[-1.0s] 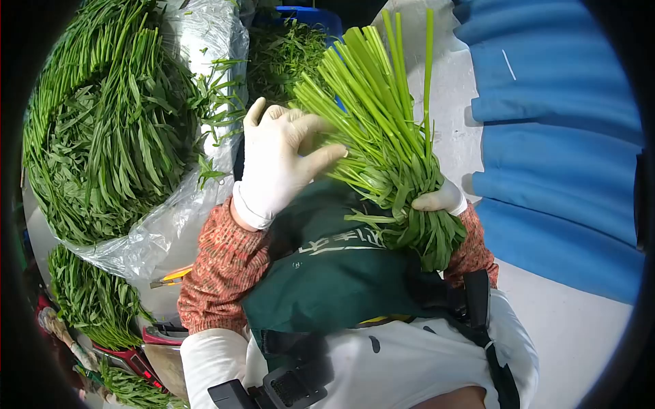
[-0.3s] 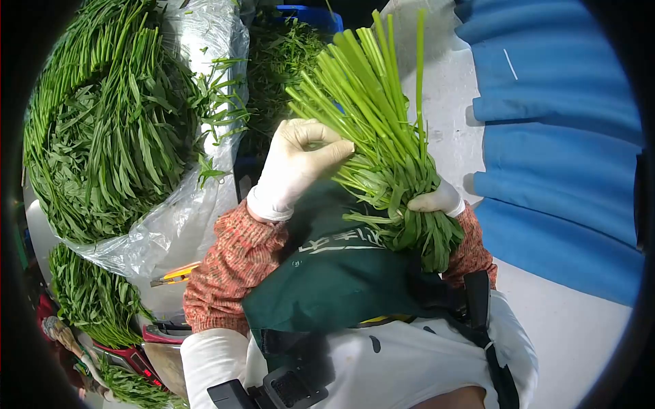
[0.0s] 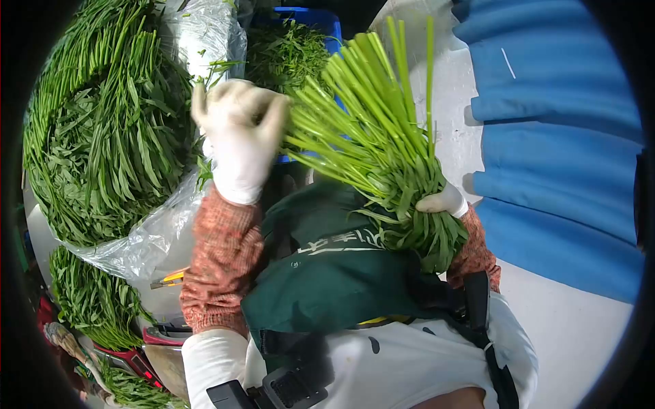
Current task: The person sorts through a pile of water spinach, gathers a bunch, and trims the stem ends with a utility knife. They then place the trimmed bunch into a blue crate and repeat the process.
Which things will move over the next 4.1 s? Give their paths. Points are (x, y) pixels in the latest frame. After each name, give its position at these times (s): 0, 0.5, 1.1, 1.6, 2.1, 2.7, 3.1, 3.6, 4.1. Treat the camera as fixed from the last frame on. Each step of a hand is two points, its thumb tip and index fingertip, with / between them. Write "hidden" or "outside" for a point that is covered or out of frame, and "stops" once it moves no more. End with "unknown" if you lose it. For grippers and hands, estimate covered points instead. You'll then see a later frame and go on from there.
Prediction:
bunch of water spinach: (387, 155) (391, 142) (373, 117) (359, 110) (373, 110) (394, 110) (394, 120) (398, 126) (396, 130)
left hand: (285, 101)/(278, 105) (235, 84)/(227, 77) (252, 89)/(244, 84) (312, 118)/(312, 137) (282, 104)/(291, 105) (254, 84)/(253, 60) (324, 116)/(334, 93) (248, 78)/(245, 73) (348, 121)/(337, 101)
right hand: (416, 208)/(391, 158) (412, 193)/(399, 151) (398, 147)/(413, 101) (391, 144)/(403, 89) (392, 143)/(410, 94) (415, 140)/(436, 95) (417, 144)/(433, 101) (419, 151)/(440, 109) (411, 154)/(432, 111)

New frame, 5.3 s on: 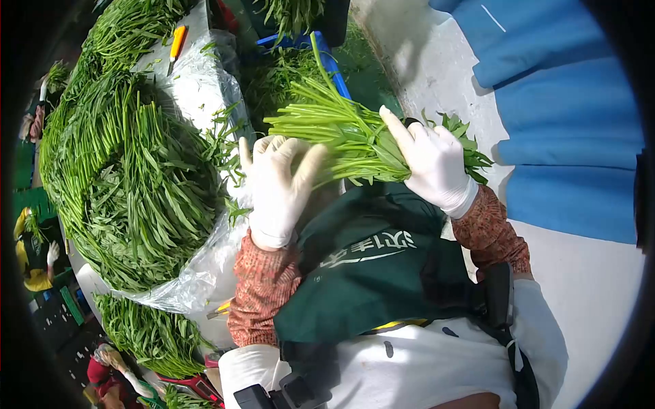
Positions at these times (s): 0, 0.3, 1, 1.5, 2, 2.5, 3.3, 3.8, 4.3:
bunch of water spinach: (368, 143) (368, 145) (376, 139) (362, 157) (368, 150) (382, 143) (387, 176) (370, 139) (324, 117)
left hand: (322, 157)/(307, 154) (311, 158)/(305, 156) (219, 146)/(214, 134) (324, 150)/(326, 136) (277, 140)/(276, 140) (174, 152)/(173, 146) (328, 131)/(368, 142) (357, 207)/(368, 196) (320, 177)/(320, 177)
right hand: (414, 153)/(385, 110) (414, 157)/(385, 111) (424, 149)/(399, 104) (405, 166)/(369, 118) (416, 160)/(389, 111) (426, 157)/(405, 108) (423, 156)/(376, 130) (394, 112)/(354, 97) (399, 158)/(401, 137)

